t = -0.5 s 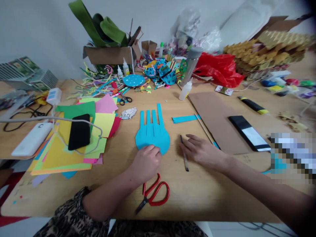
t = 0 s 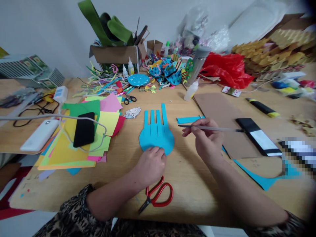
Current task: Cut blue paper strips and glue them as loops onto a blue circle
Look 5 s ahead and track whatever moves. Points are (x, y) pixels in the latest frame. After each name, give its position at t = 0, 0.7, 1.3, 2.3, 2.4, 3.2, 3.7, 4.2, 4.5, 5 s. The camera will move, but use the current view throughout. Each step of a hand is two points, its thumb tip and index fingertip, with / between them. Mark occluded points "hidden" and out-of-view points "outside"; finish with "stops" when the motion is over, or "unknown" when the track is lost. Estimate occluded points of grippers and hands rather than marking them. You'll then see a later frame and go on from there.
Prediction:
ballpoint pen: (213, 128) (185, 141) (187, 140) (189, 137) (189, 137) (189, 131) (186, 131) stops
left hand: (161, 160)/(163, 160) (150, 140)/(156, 138) (147, 133)/(150, 129) (148, 139)/(156, 137) (155, 147)/(162, 146) (164, 160)/(166, 157) stops
right hand: (192, 127)/(193, 128) (177, 137)/(170, 136) (178, 135)/(172, 135) (180, 133)/(175, 130) (180, 132)/(175, 128) (176, 129)/(176, 135) (175, 128)/(176, 137) stops

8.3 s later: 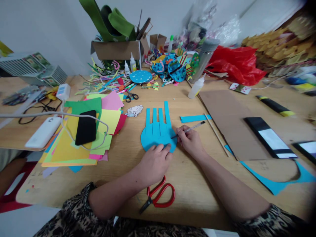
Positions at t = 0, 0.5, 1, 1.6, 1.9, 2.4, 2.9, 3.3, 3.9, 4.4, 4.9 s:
ballpoint pen: (189, 130) (189, 130) (183, 132) (182, 132) (181, 133) (181, 133) (174, 137) (173, 137) (172, 136) (171, 136) (164, 138)
left hand: (167, 161)/(168, 157) (166, 162)/(169, 157) (166, 161)/(167, 158) (167, 161)/(168, 157) (167, 161)/(167, 158) (167, 161)/(167, 158) (165, 161)/(165, 161) stops
right hand: (176, 128)/(179, 138) (176, 128)/(178, 137) (170, 131)/(173, 134) (169, 132)/(172, 135) (169, 132)/(172, 136) (168, 132)/(172, 136) (164, 136)/(165, 137) (163, 136)/(165, 138) (163, 136)/(165, 139) (162, 137)/(163, 137) (157, 137)/(155, 137)

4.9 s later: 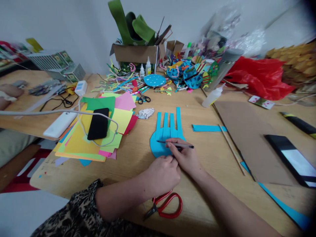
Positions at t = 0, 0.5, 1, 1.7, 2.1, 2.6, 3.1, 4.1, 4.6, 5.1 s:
ballpoint pen: (175, 144) (175, 144) (177, 145) (175, 144) (176, 144) (224, 138) (214, 137) (202, 150) (196, 136) (196, 136)
bunch of blue paper strips: (172, 124) (172, 124) (172, 124) (172, 124) (172, 124) (172, 124) (172, 124) (172, 124) (172, 124) (163, 118)
right hand: (168, 143)/(166, 142) (168, 143)/(165, 142) (170, 143)/(168, 143) (168, 143)/(166, 142) (168, 143)/(167, 142) (214, 130)/(211, 132) (206, 132)/(203, 130) (211, 156)/(192, 145) (184, 134)/(180, 124) (156, 124)/(165, 109)

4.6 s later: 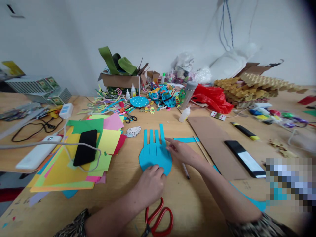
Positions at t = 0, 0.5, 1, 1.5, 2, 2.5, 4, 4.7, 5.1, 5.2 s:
long blue paper strip: (145, 140) (145, 140) (145, 140) (145, 140) (145, 140) (145, 140) (139, 137) (138, 137) (143, 137) (143, 140)
bunch of blue paper strips: (157, 140) (149, 135) (147, 133) (146, 133) (153, 131) (172, 129) (180, 130) stops
right hand: (168, 148)/(164, 140) (143, 142)/(150, 127) (153, 138)/(151, 128) (152, 137)/(149, 131) (159, 131)/(157, 131) (178, 131)/(175, 132) (140, 138)/(146, 139) (135, 140)/(137, 137) (139, 137)/(140, 137) (141, 135)/(143, 138)

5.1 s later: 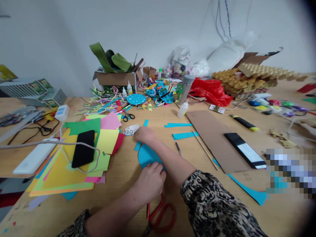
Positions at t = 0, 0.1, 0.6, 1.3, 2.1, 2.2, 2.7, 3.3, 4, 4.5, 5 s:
blue paper circle: (149, 157) (149, 157) (149, 157) (149, 157) (161, 157) (159, 157) (168, 176) (160, 161) (162, 162) (162, 161) (161, 159)
long blue paper strip: (141, 135) (141, 137) (142, 137) (143, 137) (197, 153) stops
red-handled scissors: (158, 216) (158, 216) (158, 216) (158, 216) (158, 216) (158, 216) (158, 216) (157, 217) (184, 172) (213, 141) (218, 141)
left hand: (161, 178)/(162, 179) (161, 178)/(162, 179) (161, 178)/(161, 179) (161, 178)/(161, 179) (153, 156)/(154, 147) (147, 150)/(147, 141) (148, 151)/(148, 147) (145, 149)/(146, 144) (149, 152)/(150, 144) (157, 162)/(155, 146) (160, 166)/(156, 147)
right hand: (137, 135)/(139, 135) (139, 132)/(142, 136) (142, 135)/(139, 134) (149, 132)/(146, 131) (174, 164)/(174, 154) (167, 171)/(167, 156) (167, 160)/(164, 141) (163, 206)/(160, 200) (187, 175)/(182, 173) (216, 140)/(218, 140) (180, 111)/(185, 109)

